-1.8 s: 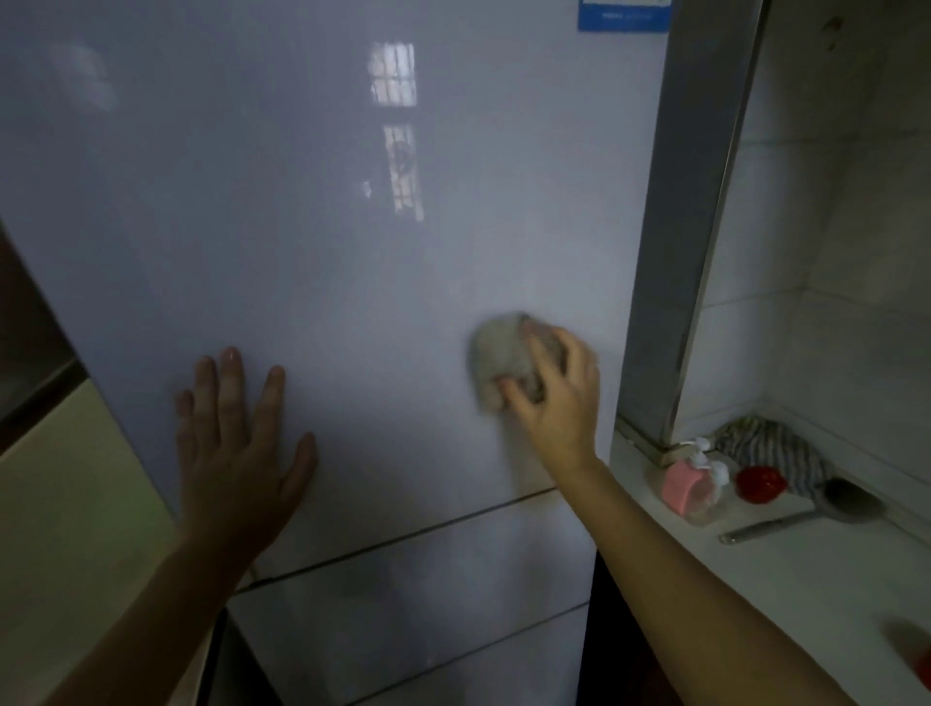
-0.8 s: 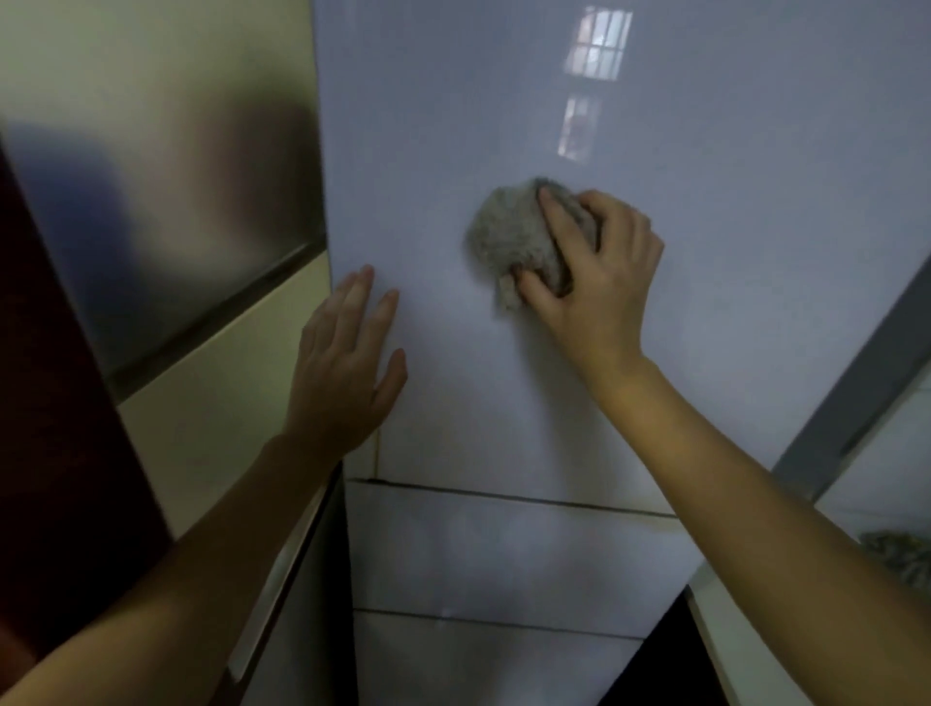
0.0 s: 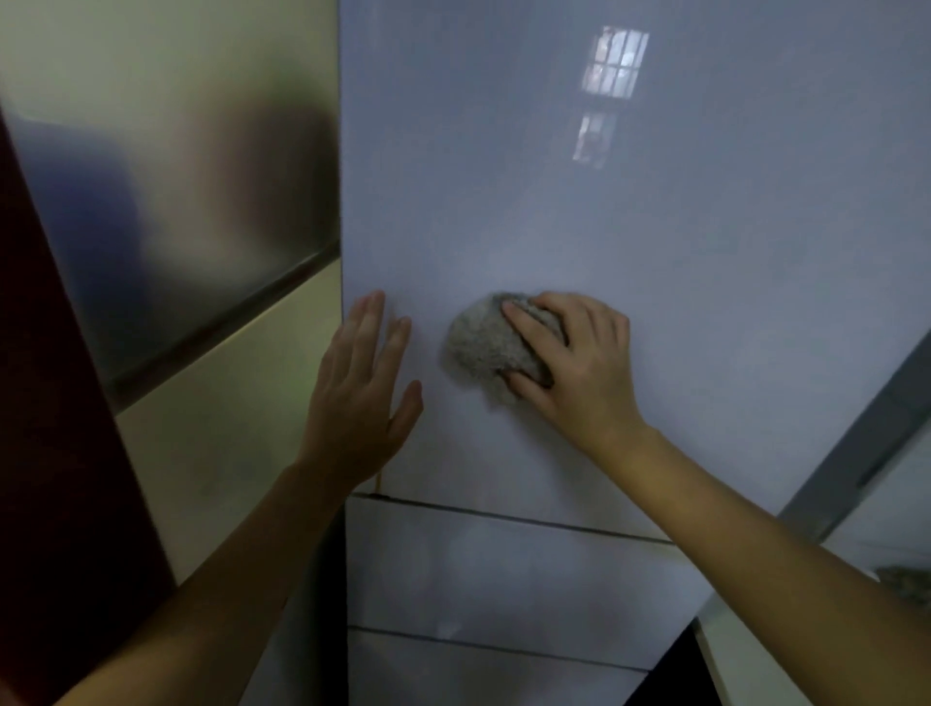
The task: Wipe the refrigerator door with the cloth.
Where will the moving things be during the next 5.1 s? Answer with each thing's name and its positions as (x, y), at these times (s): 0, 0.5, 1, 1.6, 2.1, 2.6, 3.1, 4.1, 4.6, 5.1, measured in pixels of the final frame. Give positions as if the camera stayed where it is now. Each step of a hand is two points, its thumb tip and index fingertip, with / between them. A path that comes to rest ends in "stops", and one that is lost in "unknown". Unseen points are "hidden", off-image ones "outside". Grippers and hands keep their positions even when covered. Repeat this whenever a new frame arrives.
gray cleaning cloth: (502, 342) (496, 377) (479, 425) (445, 421) (386, 448) (370, 420) (374, 458) (402, 495) (407, 505) (424, 511)
left hand: (415, 375)/(396, 316) (413, 395)/(393, 340) (387, 523)/(365, 474) (384, 533)/(362, 485) (384, 534)/(361, 485) (385, 534)/(358, 486) (381, 538)/(347, 495) (379, 549)/(350, 505) (375, 547)/(347, 505) (374, 544)/(346, 503)
right hand: (509, 358)/(522, 299) (500, 391)/(512, 341) (483, 444)/(489, 393) (457, 435)/(451, 387) (404, 461)/(390, 414) (386, 436)/(377, 387) (393, 473)/(383, 426) (422, 504)/(409, 464) (419, 514)/(413, 472) (444, 514)/(431, 479)

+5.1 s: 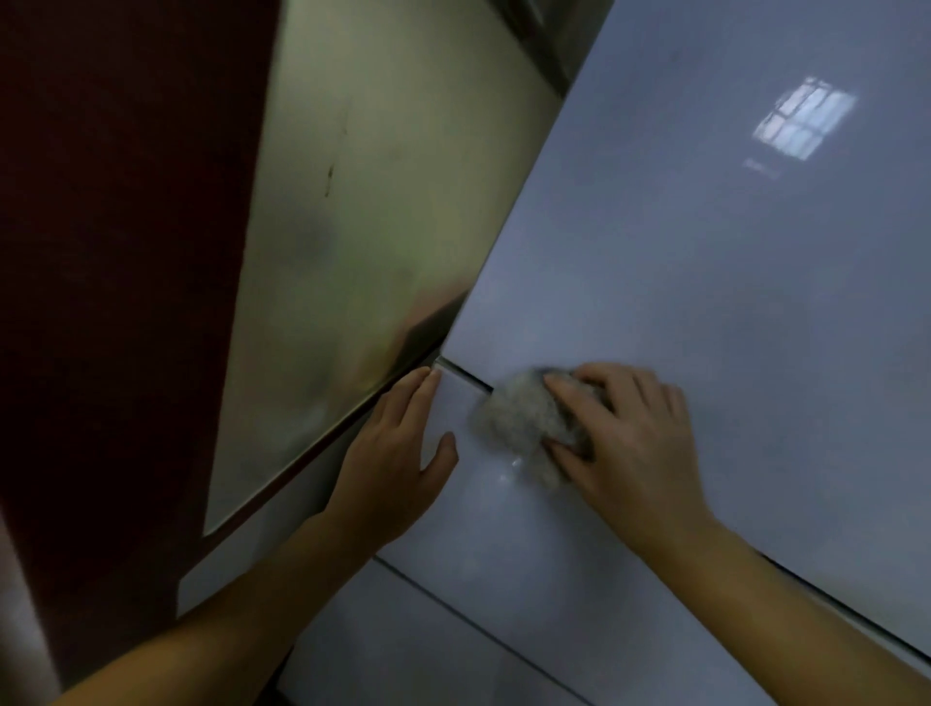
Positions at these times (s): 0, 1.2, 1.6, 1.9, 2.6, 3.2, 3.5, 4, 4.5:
gray cleaning cloth: (534, 418) (597, 356) (580, 357) (530, 344) (774, 310) (927, 268) (799, 444) outside (749, 389)
left hand: (451, 433)/(432, 373) (508, 335)/(484, 262) (499, 345)/(483, 270) (498, 360)/(481, 274) (780, 194)/(825, 76) (774, 172)/(820, 56) (773, 187)/(824, 58) (776, 185)/(818, 58) (770, 188)/(816, 61)
right hand: (558, 434)/(563, 378) (601, 386)/(635, 321) (600, 377)/(630, 313) (539, 369)/(566, 315) (772, 337)/(833, 268) (925, 293)/outside (801, 465)/(855, 415) outside (770, 392)/(777, 349)

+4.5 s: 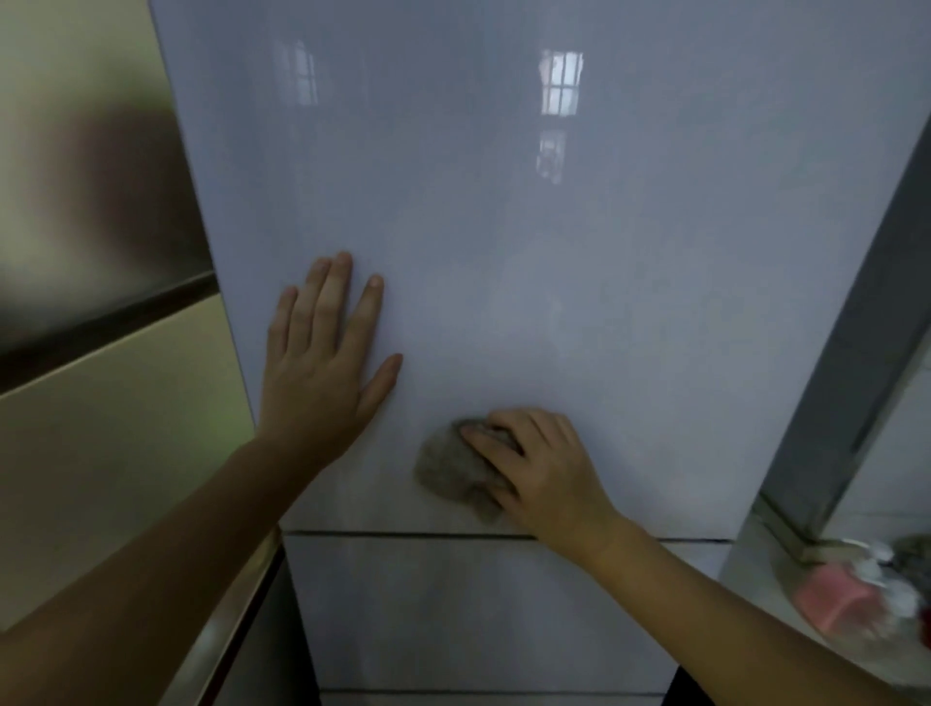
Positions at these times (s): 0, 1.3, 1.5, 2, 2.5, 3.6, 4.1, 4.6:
gray cleaning cloth: (465, 463) outside outside outside (306, 104) outside (545, 463) (410, 139)
left hand: (392, 347)/(363, 273) (283, 136)/(235, 29) (281, 133)/(235, 34) (288, 146)/(236, 39) (287, 144)/(240, 55) (300, 161)/(232, 37) (296, 168)/(229, 49) (299, 311)/(256, 235)
right hand: (479, 458)/(472, 424) outside outside outside (323, 126)/(317, 29) outside (552, 470)/(538, 426) (414, 167)/(433, 69)

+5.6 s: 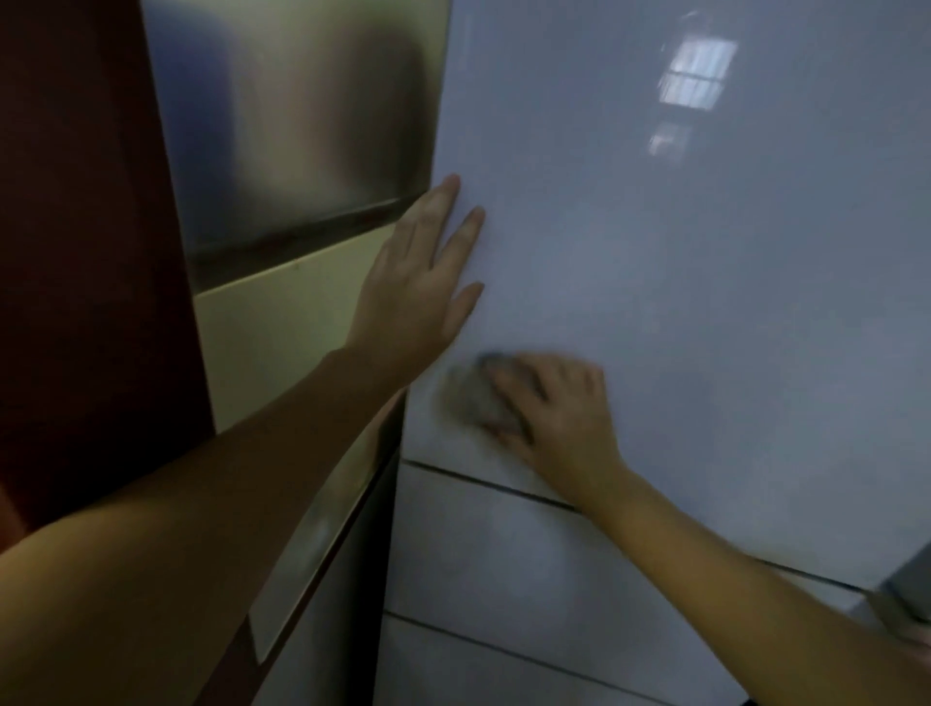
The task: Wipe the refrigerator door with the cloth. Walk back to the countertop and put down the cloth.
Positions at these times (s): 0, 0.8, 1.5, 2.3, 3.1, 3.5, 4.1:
gray cleaning cloth: (487, 395) (751, 412) outside (821, 596) outside outside hidden
left hand: (474, 276)/(462, 209) (672, 299)/(674, 223) (674, 316)/(676, 225) (678, 337)/(669, 250) outside outside outside
right hand: (491, 410)/(500, 358) (753, 426)/(778, 369) outside (813, 575)/(840, 549) outside outside unknown

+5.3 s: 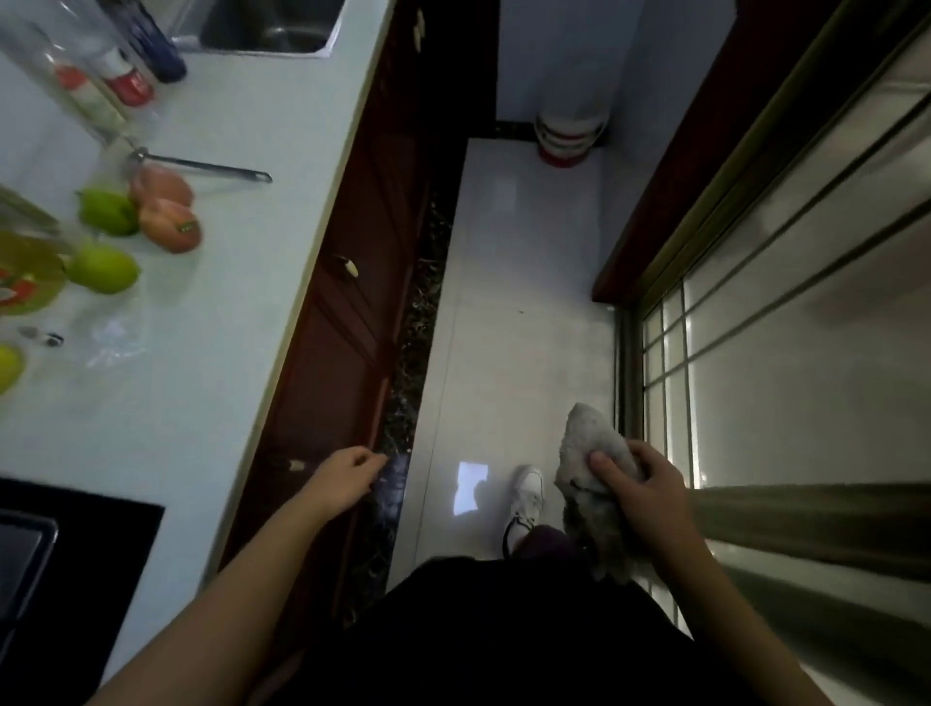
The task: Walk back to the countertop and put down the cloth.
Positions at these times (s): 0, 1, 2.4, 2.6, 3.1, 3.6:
gray cleaning cloth: (598, 486) (580, 89) (297, 33) (238, 64) (213, 99) (212, 88)
left hand: (382, 455)/(383, 474) (440, 125)/(441, 141) (339, 137)/(353, 141) (331, 147)/(341, 139) (317, 140)/(336, 141) (346, 169)/(362, 173)
right hand: (591, 457)/(600, 450) (571, 71)/(580, 72) (277, 28)/(275, 30) (214, 60)/(210, 59) (234, 97)/(206, 86) (249, 95)/(218, 86)

